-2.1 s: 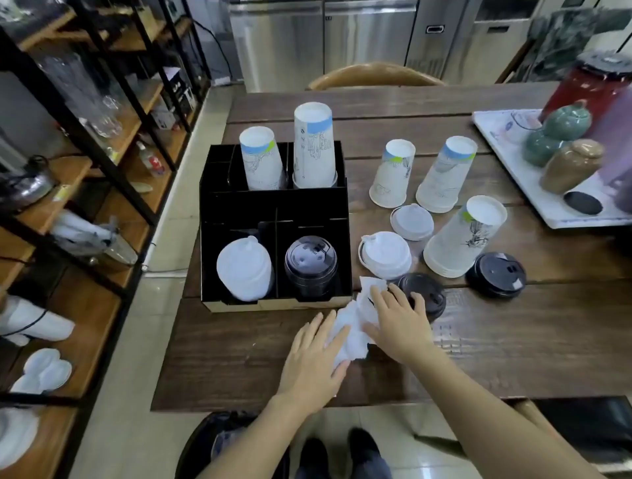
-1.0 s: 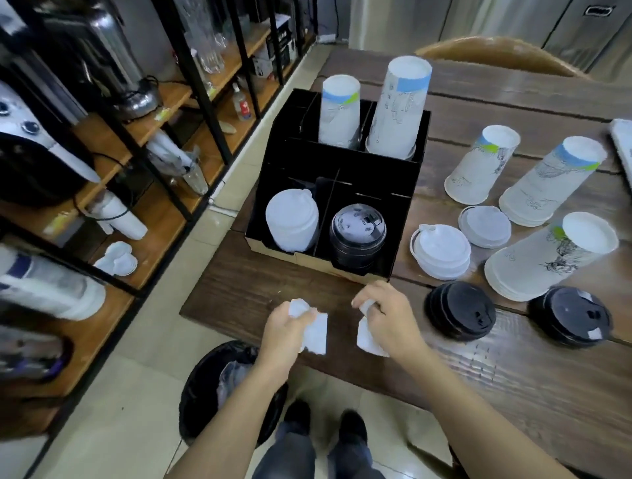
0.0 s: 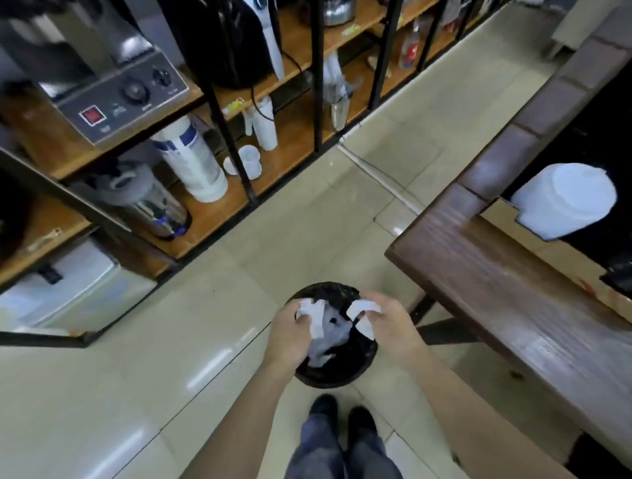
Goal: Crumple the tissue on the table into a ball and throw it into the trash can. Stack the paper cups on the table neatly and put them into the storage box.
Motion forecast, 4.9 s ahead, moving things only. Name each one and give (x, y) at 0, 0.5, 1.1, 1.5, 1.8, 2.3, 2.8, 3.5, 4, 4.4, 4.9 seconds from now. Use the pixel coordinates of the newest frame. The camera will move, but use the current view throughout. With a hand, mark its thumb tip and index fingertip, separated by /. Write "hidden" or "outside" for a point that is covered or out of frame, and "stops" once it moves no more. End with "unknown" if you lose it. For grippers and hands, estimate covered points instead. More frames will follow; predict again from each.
white tissue piece: (313, 316) (318, 334) (323, 340) (323, 340) (323, 340) hidden hidden hidden hidden hidden hidden
white tissue piece: (363, 315) (336, 321) (334, 333) (334, 333) (334, 333) hidden hidden hidden hidden hidden hidden
left hand: (302, 318)/(314, 315) (313, 336)/(308, 329) (307, 305)/(287, 283) (336, 247)/(308, 200) (494, 212)/(462, 142) outside outside outside outside outside outside
right hand: (368, 311)/(358, 295) (339, 327)/(345, 327) (316, 317)/(328, 273) (364, 262)/(407, 192) (544, 241)/outside outside outside outside outside unknown

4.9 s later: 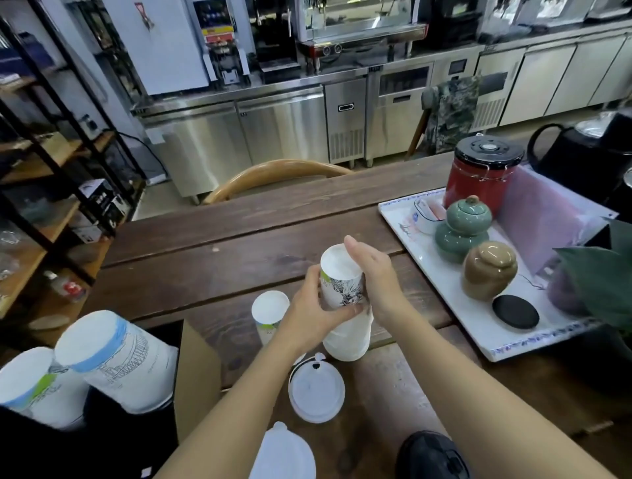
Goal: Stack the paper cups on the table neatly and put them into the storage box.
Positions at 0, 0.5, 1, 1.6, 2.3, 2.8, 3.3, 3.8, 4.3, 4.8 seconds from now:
paper cup stack with black drawing: (344, 283) (346, 310) (337, 254) (270, 271) (282, 317) (286, 282) (106, 178) outside (49, 312) (46, 320)
left hand: (367, 307)/(340, 266) (368, 334)/(335, 294) (358, 293)/(316, 237) (289, 296)/(255, 263) (243, 314)/(256, 315) (230, 285)/(261, 288) outside/(39, 201) outside outside/(20, 322) outside/(11, 321)
right hand: (342, 239)/(333, 260) (363, 282)/(331, 296) (352, 231)/(317, 241) (284, 247)/(255, 264) (291, 294)/(274, 310) (291, 269)/(262, 284) (132, 203)/(105, 241) outside (42, 323)/(7, 326) outside

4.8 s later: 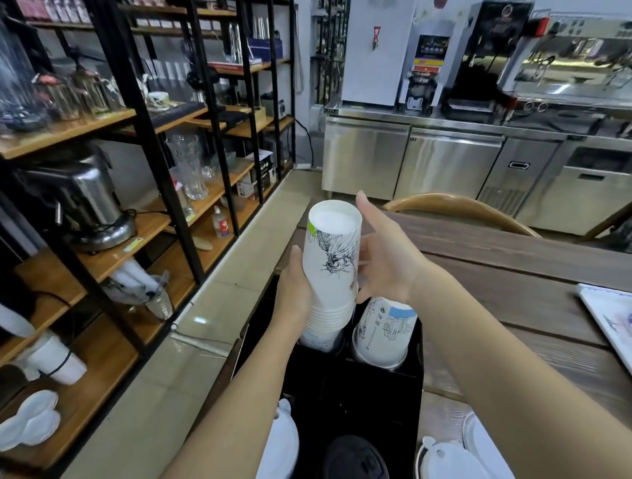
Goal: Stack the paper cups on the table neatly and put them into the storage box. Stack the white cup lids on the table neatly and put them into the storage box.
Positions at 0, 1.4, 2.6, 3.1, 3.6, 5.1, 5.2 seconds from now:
paper cup stack with black drawing: (332, 259) (328, 292) stops
stack of white lids: (450, 462) (450, 462) outside outside outside (505, 460) (504, 458)
left hand: (296, 243)/(323, 251) (352, 284)/(317, 256) outside/(425, 456) outside outside/(450, 462) (518, 457)/(505, 447) (518, 467)/(497, 449)
right hand: (352, 198)/(322, 251) (428, 269)/(430, 247) (475, 477)/outside outside (487, 475)/(487, 461) (519, 443)/(515, 421) (522, 443)/(521, 423)

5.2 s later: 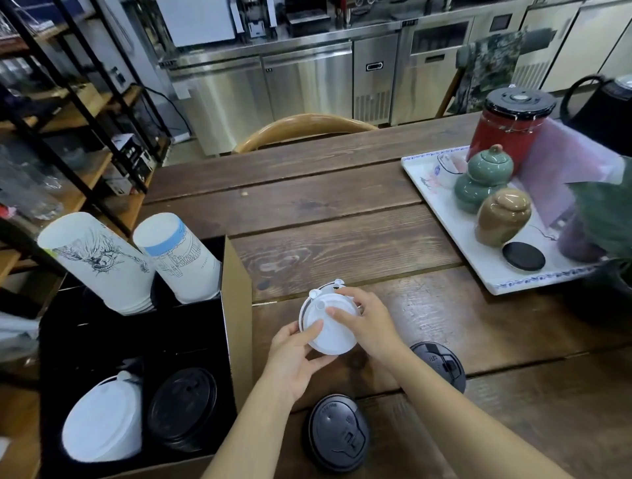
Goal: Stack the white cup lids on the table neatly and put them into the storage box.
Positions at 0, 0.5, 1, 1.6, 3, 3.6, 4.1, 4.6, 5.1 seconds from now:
stack of white lids: (329, 323) (332, 297) (335, 301) (334, 296) (335, 292) (245, 333) (24, 457) (24, 460) (47, 444)
left hand: (325, 325)/(322, 319) (323, 288)/(316, 285) (326, 292)/(319, 290) (324, 287)/(319, 288) (332, 284)/(315, 282) (243, 315)/(249, 291) (11, 434)/(33, 408) (24, 442)/(52, 404) (28, 427)/(72, 390)
right hand: (327, 305)/(332, 291) (342, 290)/(345, 291) (343, 295)/(352, 301) (337, 288)/(339, 286) (334, 282)/(340, 271) (252, 313)/(250, 293) (27, 425)/(34, 400) (27, 427)/(14, 416) (37, 421)/(42, 402)

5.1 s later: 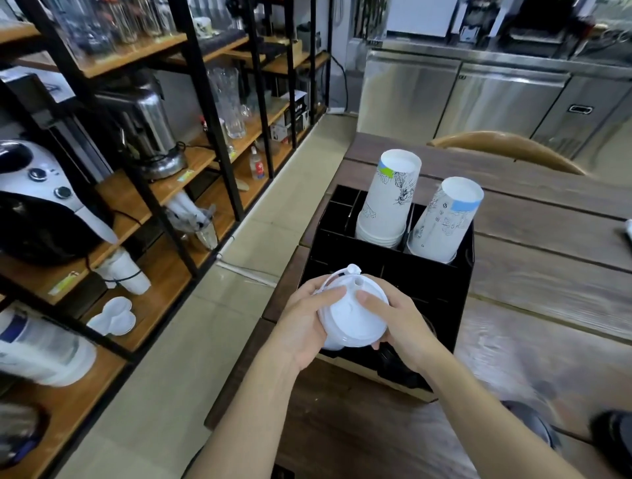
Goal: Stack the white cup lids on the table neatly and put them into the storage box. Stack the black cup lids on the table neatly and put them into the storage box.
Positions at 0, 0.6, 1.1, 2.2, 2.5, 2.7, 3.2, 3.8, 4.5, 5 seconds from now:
stack of white lids: (353, 309) (338, 297) (334, 302) (321, 301) stops
stack of black lids: (531, 423) (531, 423) (531, 423) (524, 436) (517, 436) (521, 431) (614, 449) outside outside (617, 359)
left hand: (346, 290)/(346, 280) (327, 286)/(320, 282) (327, 292)/(320, 293) (526, 418)/(488, 378) (520, 420)/(487, 385) (524, 426)/(505, 409) (603, 433)/(583, 420) outside/(623, 410) outside (597, 353)/(575, 346)
right hand: (357, 290)/(346, 278) (336, 280)/(342, 283) (333, 285)/(350, 296) (550, 417)/(568, 422) (521, 441)/(530, 448) (511, 437)/(535, 424) (609, 452)/(624, 415) outside outside (617, 348)/(622, 332)

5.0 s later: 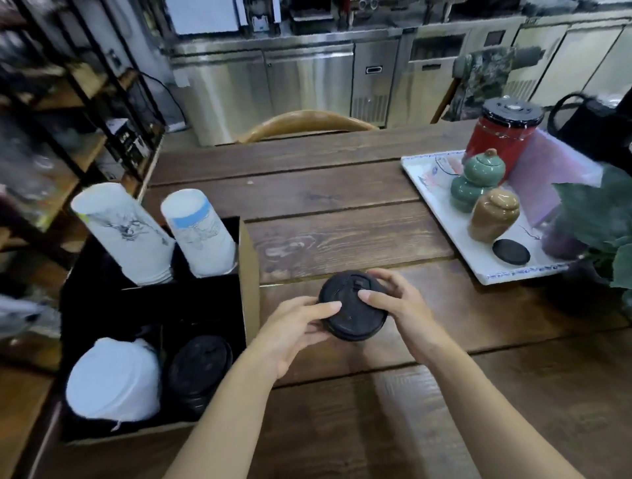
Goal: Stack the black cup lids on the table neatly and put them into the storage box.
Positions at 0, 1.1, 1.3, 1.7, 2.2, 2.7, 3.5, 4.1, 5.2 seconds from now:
paper cup stack with black drawing: (125, 233) (125, 233) (125, 233) (125, 233) (125, 233) (125, 233) (125, 233) (119, 228) (101, 238)
stack of black lids: (353, 305) (182, 361) stops
large paper cup stack with blue band: (199, 232) (199, 232) (199, 232) (199, 232) (198, 229) (191, 225) (169, 228) stops
left hand: (341, 306)/(338, 302) (172, 351)/(172, 343) (165, 351)/(167, 341) (149, 341)/(143, 324) (191, 255)/(149, 204) (206, 255)/(162, 201) (95, 226)/(98, 216) (92, 229)/(56, 199) (96, 281)/(82, 265)
right hand: (355, 293)/(363, 274) (195, 346)/(222, 354) (191, 347)/(224, 355) (204, 322)/(233, 318) (203, 268)/(230, 196) (200, 276)/(184, 209) (210, 236)/(191, 201) (149, 269)/(150, 206) (180, 274)/(175, 240)

